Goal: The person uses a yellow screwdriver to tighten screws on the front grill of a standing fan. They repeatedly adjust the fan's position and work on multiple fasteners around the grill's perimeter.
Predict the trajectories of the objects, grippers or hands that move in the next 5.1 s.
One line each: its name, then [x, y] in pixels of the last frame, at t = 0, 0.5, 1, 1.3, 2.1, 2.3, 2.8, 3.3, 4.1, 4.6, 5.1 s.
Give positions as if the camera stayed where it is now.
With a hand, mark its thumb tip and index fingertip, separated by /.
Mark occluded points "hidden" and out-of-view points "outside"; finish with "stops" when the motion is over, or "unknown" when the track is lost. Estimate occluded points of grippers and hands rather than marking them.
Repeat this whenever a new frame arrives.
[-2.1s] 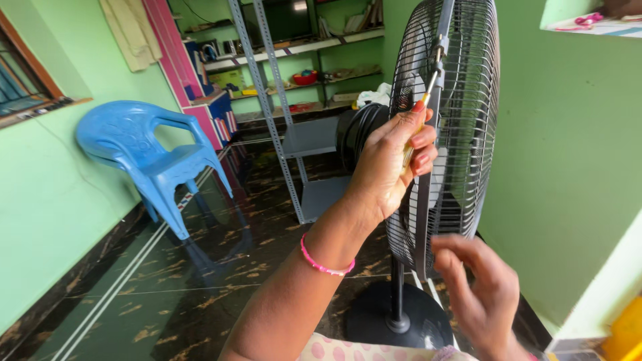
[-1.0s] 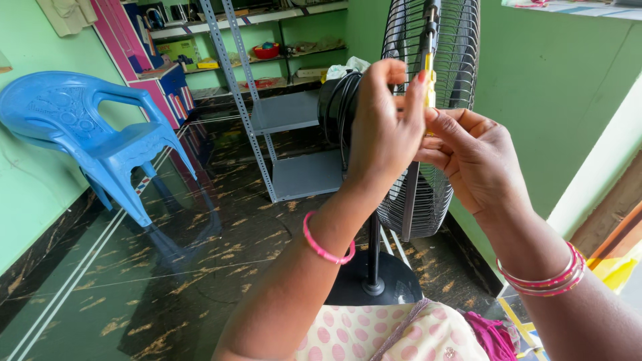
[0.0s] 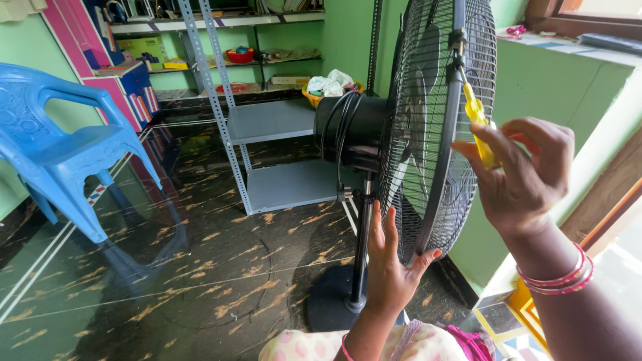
yellow screwdriver: [475, 112] [468, 120] [462, 118] [458, 122] [457, 118] [459, 119] [461, 119] [467, 119] [489, 109] [489, 117] [474, 125]
left hand: [438, 253]/[388, 207] [431, 258]/[386, 211] [429, 260]/[386, 212] stops
right hand: [454, 142]/[482, 124] [450, 153]/[445, 157] [439, 177]/[445, 170] [438, 181]/[427, 180] [432, 175]/[427, 176] [447, 183]/[431, 180] [433, 175]/[428, 175] [454, 180]/[444, 176] [504, 155]/[519, 146] [499, 157]/[524, 133] [477, 154]/[495, 136]

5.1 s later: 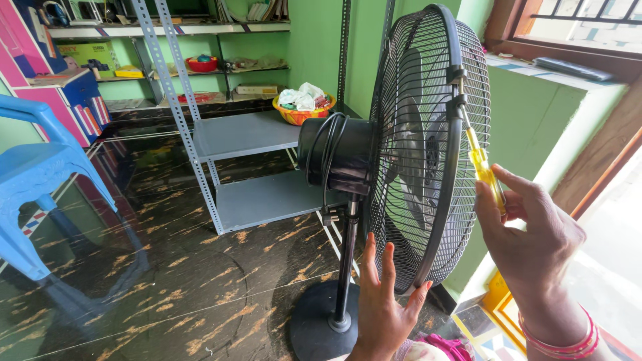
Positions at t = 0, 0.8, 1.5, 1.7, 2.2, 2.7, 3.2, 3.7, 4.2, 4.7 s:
yellow screwdriver: [478, 157] [474, 154] [470, 151] [470, 151] [467, 149] [458, 151] stops
left hand: [427, 286]/[386, 242] [428, 284]/[387, 243] [428, 286]/[388, 242] [426, 278]/[385, 233] [482, 204]/[473, 157] [455, 202]/[460, 162] [449, 208]/[455, 167] [468, 205]/[462, 197] [478, 206]/[456, 208] [473, 205]/[464, 212]
right hand: [482, 185]/[500, 169] [468, 167]/[489, 157] [470, 162]/[475, 172] [481, 154]/[463, 179] [484, 147]/[463, 161] [464, 148]/[453, 169] [458, 154]/[450, 166] [463, 149]/[447, 162] [443, 163]/[453, 175] [462, 146]/[442, 167]

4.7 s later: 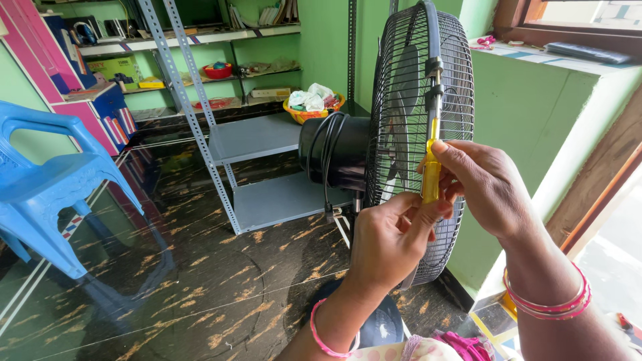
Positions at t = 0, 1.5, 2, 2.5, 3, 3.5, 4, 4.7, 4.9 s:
left hand: [448, 204]/[445, 210] [434, 202]/[436, 205] [434, 199]/[445, 207] [447, 205]/[440, 209] [447, 202]/[434, 204] [449, 202]/[442, 211] [451, 206]/[433, 206] [442, 201]/[421, 203] [436, 198]/[446, 203]
right hand: [443, 144]/[427, 165] [423, 174]/[435, 172] [437, 163]/[429, 172] [437, 158]/[434, 186] [424, 175]/[443, 175] [432, 165]/[433, 171] [431, 167]/[428, 181] [428, 168]/[432, 173] [432, 163]/[428, 175]

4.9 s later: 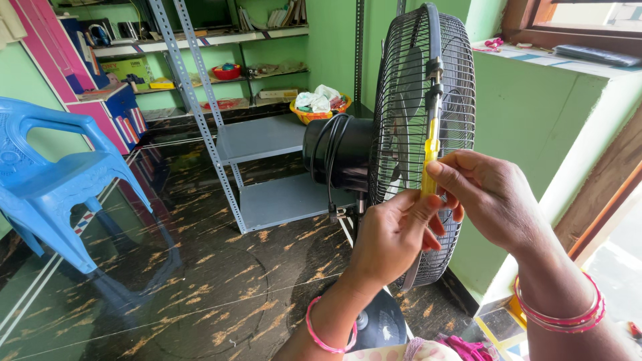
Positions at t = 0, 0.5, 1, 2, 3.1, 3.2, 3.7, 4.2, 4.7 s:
left hand: [437, 202]/[448, 207] [440, 203]/[428, 204] [428, 198]/[441, 211] [437, 201]/[432, 204] [439, 206]/[434, 208] [439, 205]/[444, 207] [441, 200]/[428, 202] [436, 199]/[437, 200] [438, 201]/[444, 202]
right hand: [434, 166]/[431, 178] [427, 174]/[436, 176] [435, 169]/[432, 177] [424, 183]/[441, 182] [430, 172]/[433, 178] [432, 170]/[430, 180] [424, 180]/[437, 179] [425, 177]/[443, 180] [437, 168]/[434, 177]

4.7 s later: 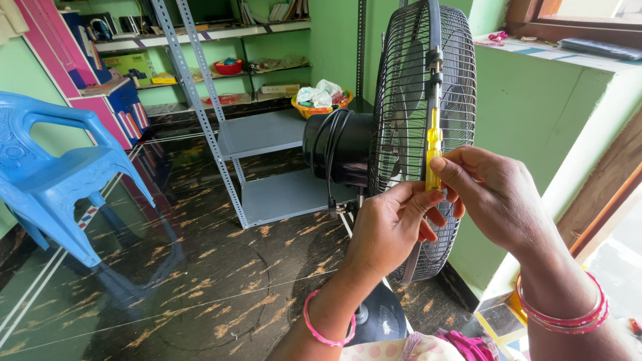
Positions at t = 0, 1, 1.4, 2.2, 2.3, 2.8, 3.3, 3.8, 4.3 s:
left hand: [438, 196]/[444, 197] [445, 197]/[437, 193] [447, 198]/[451, 198] [440, 193]/[439, 195] [440, 194]/[436, 195] [434, 188]/[443, 203] [438, 196]/[429, 195] [433, 190]/[431, 193] [436, 192]/[436, 200]
right hand: [438, 162]/[434, 172] [427, 171]/[442, 172] [431, 157]/[435, 178] [432, 161]/[440, 169] [424, 171]/[442, 171] [429, 165]/[429, 175] stops

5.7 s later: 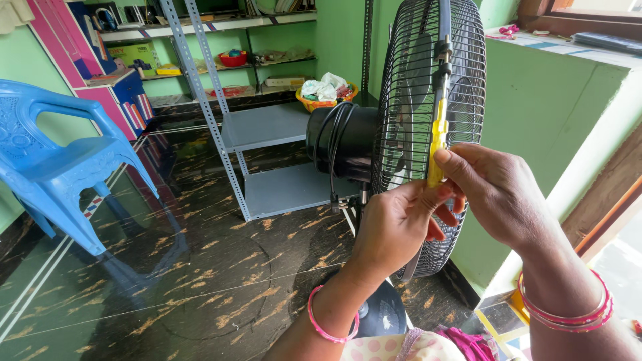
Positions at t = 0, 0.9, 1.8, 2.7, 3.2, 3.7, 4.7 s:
yellow screwdriver: [439, 127] [440, 125] [445, 126] [435, 133] [445, 144] [434, 135] [450, 127]
left hand: [448, 190]/[458, 197] [438, 181]/[450, 195] [458, 188]/[463, 186] [443, 184]/[426, 193] [450, 192]/[443, 202] [431, 187]/[414, 198] [448, 185]/[441, 182]
right hand: [443, 150]/[441, 178] [440, 153]/[436, 166] [450, 139]/[443, 168] [440, 152]/[441, 168] [444, 151]/[440, 172] [429, 157]/[431, 177] [450, 150]/[438, 180]

